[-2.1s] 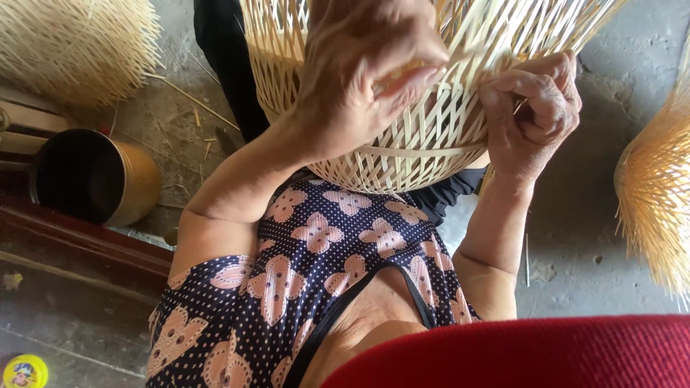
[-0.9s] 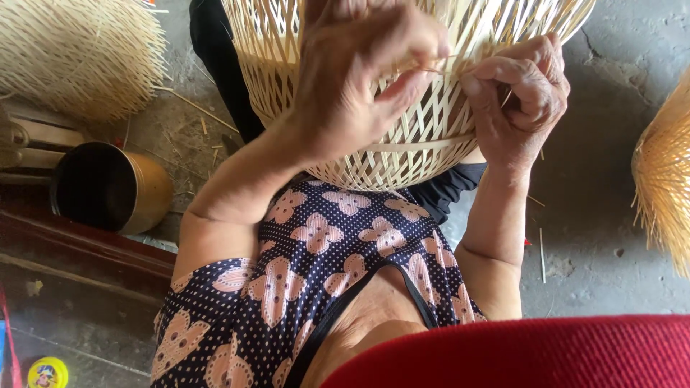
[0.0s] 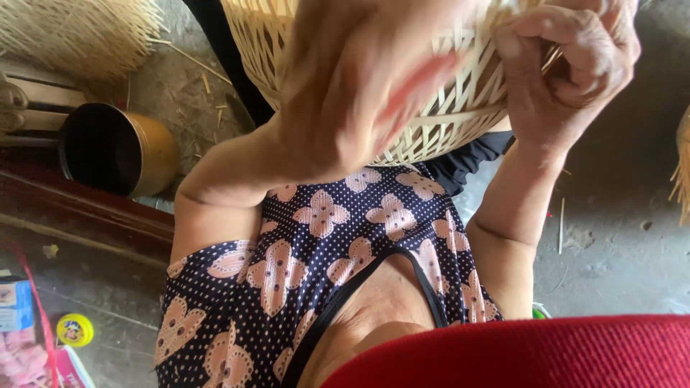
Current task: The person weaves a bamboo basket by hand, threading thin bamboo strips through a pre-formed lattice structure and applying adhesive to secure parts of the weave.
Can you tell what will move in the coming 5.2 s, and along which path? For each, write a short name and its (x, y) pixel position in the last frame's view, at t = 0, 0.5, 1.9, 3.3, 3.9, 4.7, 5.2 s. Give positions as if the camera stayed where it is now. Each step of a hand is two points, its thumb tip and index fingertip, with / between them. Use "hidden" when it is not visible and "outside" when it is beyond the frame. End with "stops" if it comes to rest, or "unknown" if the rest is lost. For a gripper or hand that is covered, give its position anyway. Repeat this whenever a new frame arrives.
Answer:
open-weave bamboo basket with wooden disc form: (394, 59) (411, 69) (445, 42) (447, 55) (430, 76) (424, 86) (416, 69)
long thin bamboo weaving strip: (480, 32) (560, 59) (620, 63) (618, 61) (603, 147) (586, 178) (583, 150)
left hand: (441, 61)/(466, 0) (382, 102)/(375, 44) (305, 10)/outside (391, 110)/outside outside outside outside
right hand: (500, 19)/(520, 23) (593, 70)/(602, 45) (603, 69)/(626, 24) (621, 93)/(631, 38) (646, 3)/outside unknown

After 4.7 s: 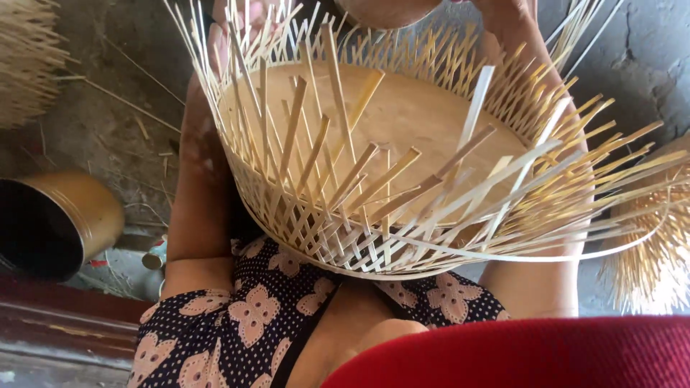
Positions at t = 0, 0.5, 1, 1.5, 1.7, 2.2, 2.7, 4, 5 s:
open-weave bamboo basket with wooden disc form: (383, 156) (373, 146) (340, 139) (328, 131) (331, 130) (344, 130) (362, 113) (374, 97) (357, 113)
long thin bamboo weaving strip: (539, 259) (534, 245) (567, 219) (586, 194) (577, 190) (548, 199) (573, 185) (578, 152) (549, 148)
left hand: (208, 26)/(232, 4) (202, 27)/(227, 5) (185, 68)/(208, 42) (186, 62)/(209, 35) (184, 27)/outside (191, 6)/outside (191, 7)/outside (287, 185)/(224, 94) (311, 181)/(296, 125)

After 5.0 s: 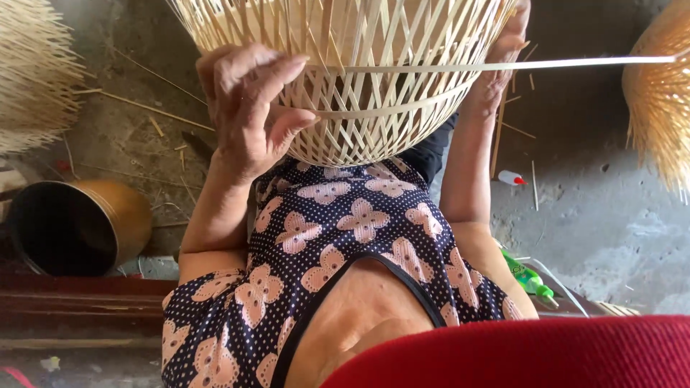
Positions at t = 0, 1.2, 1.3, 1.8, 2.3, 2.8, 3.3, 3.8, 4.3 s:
open-weave bamboo basket with wooden disc form: (350, 65) (351, 57) (357, 55) (361, 63) (358, 68) (357, 64) (340, 55) (339, 52) (343, 50)
long thin bamboo weaving strip: (528, 65) (528, 71) (544, 74) (564, 72) (531, 68) (519, 80) (505, 108) (517, 92) (513, 96)
left hand: (314, 116)/(296, 62) (333, 118)/(303, 61) (336, 116)/(306, 60) (327, 132)/(289, 86) (326, 136)/(286, 96) (351, 108)/(335, 78) (357, 81)/(355, 71) (361, 81)/(358, 69) (362, 84)/(360, 68)
right hand: (520, 44)/outside (511, 40)/(479, 19) (513, 38)/(482, 21) (485, 38)/(472, 19) (474, 38)/(457, 30) (487, 74)/(501, 55) (417, 62)/(429, 32) (405, 68)/(427, 54) (424, 68)/(445, 55)

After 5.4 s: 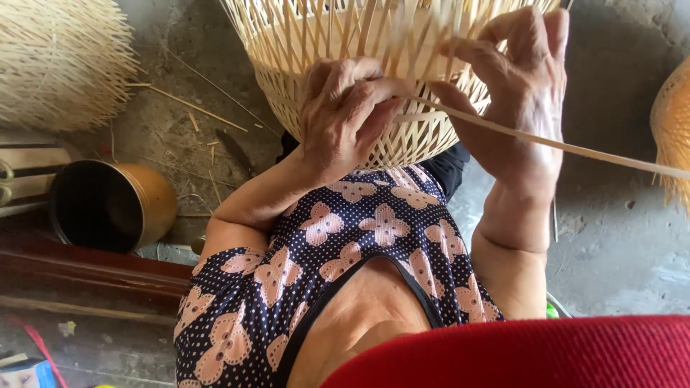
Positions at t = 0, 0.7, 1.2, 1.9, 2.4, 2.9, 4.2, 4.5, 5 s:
open-weave bamboo basket with wooden disc form: (377, 65) (379, 75) (384, 71) (380, 74) (378, 72) (382, 73) (371, 75) stops
long thin bamboo weaving strip: (539, 140) (532, 132) (528, 132) (531, 117) (546, 161) (544, 117) (528, 88) (528, 82) (533, 117)
left hand: (397, 97)/(387, 83) (398, 97)/(399, 87) (395, 95)/(401, 82) (383, 95)/(393, 80) (405, 90)/(407, 91) (423, 86)/(410, 66) (415, 79)/(417, 41) (410, 86)/(420, 36) (421, 91)/(413, 40)
right hand: (433, 84)/(450, 51) (424, 84)/(448, 68) (408, 88)/(431, 66) (412, 87)/(421, 64) (419, 74)/(425, 57) (442, 68)/(462, 40) (450, 128)/(464, 97) (451, 126)/(462, 95) (444, 72)/(444, 50)

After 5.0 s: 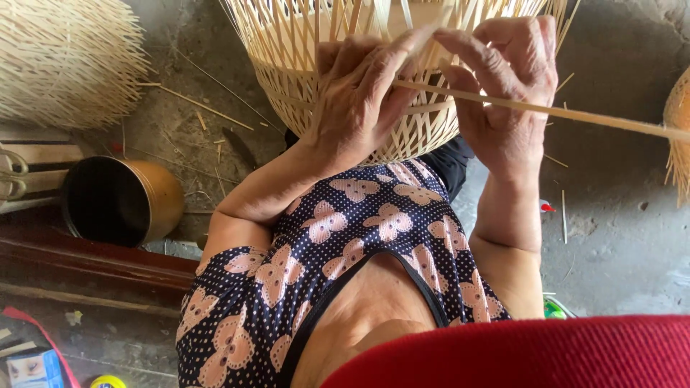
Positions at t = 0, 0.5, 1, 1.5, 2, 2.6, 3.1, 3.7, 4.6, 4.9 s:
long thin bamboo weaving strip: (539, 109) (546, 108) (537, 116) (521, 163) (530, 165) (520, 144) (485, 69) (508, 55) (479, 59) (478, 59)
left hand: (426, 82)/(420, 27) (416, 86)/(415, 35) (398, 90)/(376, 66) (396, 96)/(374, 71) (392, 94)/(368, 72) (393, 96)/(372, 83) (376, 80)/(370, 71) (375, 61)/(362, 55) (402, 134)/(380, 89) (408, 188)/(396, 124)
right hand: (449, 62)/(451, 38) (434, 65)/(448, 52) (409, 70)/(428, 44) (380, 77)/(409, 53) (381, 83)/(396, 47) (388, 75)/(404, 57) (395, 99)/(398, 78) (435, 66)/(453, 63) (427, 80)/(438, 71) (439, 82)/(448, 69)

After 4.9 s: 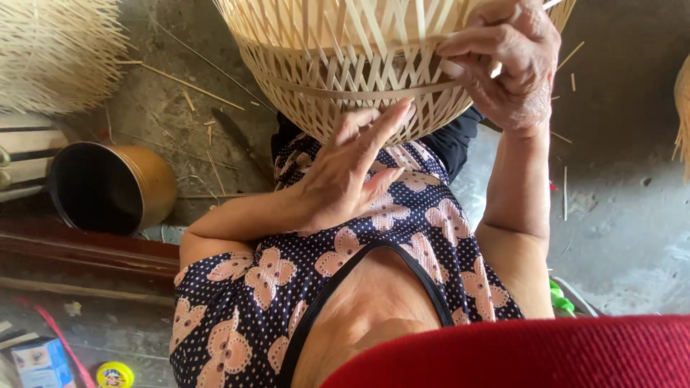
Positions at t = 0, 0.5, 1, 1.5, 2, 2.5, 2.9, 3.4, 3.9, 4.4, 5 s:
open-weave bamboo basket with wooden disc form: (372, 52) (382, 52) (378, 52) (379, 52) (374, 51) (377, 58) (378, 54) (377, 59) (384, 70) (348, 56) (386, 3)
left hand: (406, 174)/(396, 107) (399, 114)/(366, 71) (417, 129)/(390, 76) (397, 135)/(352, 80) (388, 120)/(358, 62) (399, 78)/(381, 86) (388, 90)/(351, 52) (401, 106)/(374, 59) (367, 261)/(359, 188) (370, 303)/(438, 299) (335, 109)/(343, 95)
right hand: (441, 60)/(453, 45) (443, 44)/(453, 35) (445, 46)/(459, 36) (445, 49)/(462, 39) (447, 45)/(464, 35) (441, 47)/(461, 39) (442, 48)/(462, 40) (439, 67)/(460, 53) (453, 76)/(471, 71) (437, 76)/(440, 69) (470, 47)/(473, 37)

